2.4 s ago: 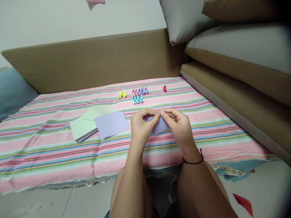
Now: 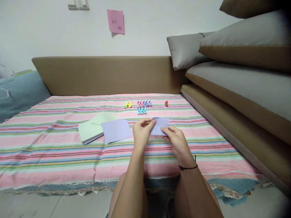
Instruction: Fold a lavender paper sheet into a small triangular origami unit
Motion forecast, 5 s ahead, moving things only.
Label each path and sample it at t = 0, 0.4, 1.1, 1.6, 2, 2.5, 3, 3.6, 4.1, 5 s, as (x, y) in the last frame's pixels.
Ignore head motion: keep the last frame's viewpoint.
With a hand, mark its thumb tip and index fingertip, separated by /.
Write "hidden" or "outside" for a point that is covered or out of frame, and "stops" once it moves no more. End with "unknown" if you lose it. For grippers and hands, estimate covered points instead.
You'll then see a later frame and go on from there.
folded lavender origami paper: (160, 127) (151, 123) (162, 135) (163, 131) (166, 129) (168, 128) (165, 136) (166, 134) (164, 128) (164, 129)
left hand: (157, 121)/(155, 121) (147, 118)/(144, 118) (160, 127)/(158, 127) (169, 130)/(164, 124) (167, 128)/(168, 128) (169, 131)/(168, 131) (165, 130)/(160, 132) (163, 126)/(162, 130) (162, 133)/(161, 126) (165, 136)/(161, 128)
right hand: (160, 127)/(160, 128) (164, 125)/(161, 126) (166, 124)/(165, 125) (170, 121)/(170, 122) (168, 124)/(169, 124) (171, 124)/(173, 124) (167, 127)/(164, 128) (170, 124)/(165, 123) (169, 138)/(166, 126) (170, 132)/(168, 128)

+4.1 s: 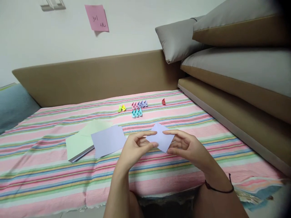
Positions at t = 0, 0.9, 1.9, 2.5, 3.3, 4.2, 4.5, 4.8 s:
folded lavender origami paper: (161, 137) (160, 138) (164, 140) (164, 140) (165, 144) (165, 145) (165, 147) (164, 142)
left hand: (158, 144)/(157, 133) (162, 148)/(157, 137) (158, 138)/(161, 140) (164, 136)/(159, 126) (163, 133)/(162, 135) (163, 134)/(163, 138) (164, 136)/(162, 139) (159, 132)/(158, 135)
right hand: (168, 150)/(163, 134) (167, 143)/(165, 137) (168, 136)/(166, 137) (167, 135)/(169, 135) (167, 134)/(169, 136) (166, 135)/(170, 128) (164, 137)/(168, 126) (163, 137)/(163, 137)

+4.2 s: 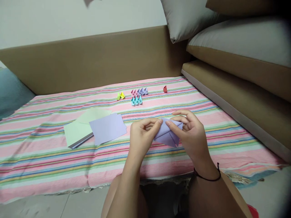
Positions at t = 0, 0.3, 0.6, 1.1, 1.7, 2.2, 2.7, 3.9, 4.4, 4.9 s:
folded lavender origami paper: (167, 132) (166, 134) (166, 129) (166, 130) (165, 132) (163, 132) (156, 116) (162, 117) (160, 116) (157, 116)
left hand: (165, 121)/(164, 125) (166, 123)/(163, 126) (160, 119)/(159, 122) (159, 119)/(159, 123) (160, 120)/(159, 124) (159, 121)/(157, 124) (146, 112)/(146, 113) (151, 114)/(152, 116) (149, 113)/(150, 116) (146, 112)/(148, 116)
right hand: (168, 122)/(172, 114) (165, 124)/(170, 112) (165, 124)/(164, 124) (163, 125)/(161, 128) (168, 122)/(171, 132) (173, 118)/(179, 131) (167, 118)/(159, 120) (156, 124)/(153, 125) (154, 127)/(150, 127) (155, 126)/(148, 126)

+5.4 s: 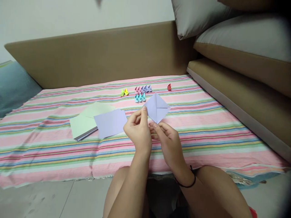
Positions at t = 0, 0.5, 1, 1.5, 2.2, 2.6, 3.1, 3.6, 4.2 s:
folded lavender origami paper: (156, 108) (156, 107) (158, 109) (160, 113) (174, 125) (187, 118) (185, 119) (186, 117) (182, 119)
left hand: (147, 107)/(148, 111) (146, 108)/(148, 111) (147, 108)/(148, 111) (151, 108)/(151, 111) (171, 121)/(168, 119) (172, 119)/(169, 121) (164, 119)/(163, 122) (174, 119)/(168, 118) (165, 118)/(160, 116)
right hand: (153, 123)/(151, 130) (156, 123)/(153, 123) (158, 122)/(156, 128) (157, 125)/(157, 129) (169, 121)/(178, 107) (182, 115)/(196, 101) (179, 116)/(196, 101) (182, 114)/(194, 104) (180, 114)/(191, 105)

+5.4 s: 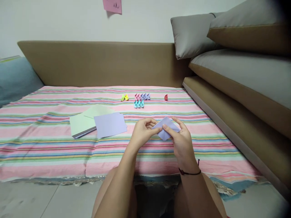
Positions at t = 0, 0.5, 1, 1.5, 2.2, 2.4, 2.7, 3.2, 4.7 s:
folded lavender origami paper: (165, 128) (160, 130) (160, 128) (159, 120) (154, 132) (154, 132) (158, 129) (157, 130) (163, 132)
left hand: (166, 129)/(159, 128) (163, 130)/(160, 129) (157, 125)/(159, 124) (160, 118)/(162, 118) (156, 124)/(158, 124) (156, 123)/(155, 116) (158, 136)/(159, 120) (156, 126)/(158, 120) (165, 124)/(163, 124)
right hand: (164, 124)/(172, 116) (164, 127)/(170, 117) (170, 126)/(167, 120) (159, 128)/(154, 121) (159, 139)/(155, 135) (160, 139)/(155, 135) (168, 133)/(162, 131) (164, 135)/(163, 128) (169, 126)/(169, 123)

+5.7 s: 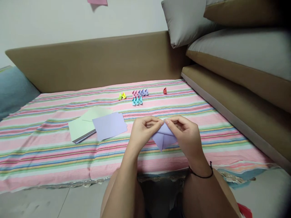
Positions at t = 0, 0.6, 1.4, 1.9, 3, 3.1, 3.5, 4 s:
folded lavender origami paper: (164, 134) (164, 127) (168, 129) (168, 130) (167, 124) (165, 124) stops
left hand: (167, 123)/(164, 124) (167, 122)/(159, 119) (161, 128)/(155, 126) (159, 129)/(154, 128) (161, 115)/(155, 114) (160, 114)/(154, 113) (152, 111)/(153, 113) (160, 114)/(160, 117)
right hand: (166, 120)/(165, 122) (173, 116)/(171, 118) (174, 119)/(173, 120) (174, 120)/(172, 121) (178, 114)/(177, 116) (177, 114)/(175, 116) (177, 116)/(174, 117) (174, 116)/(173, 117)

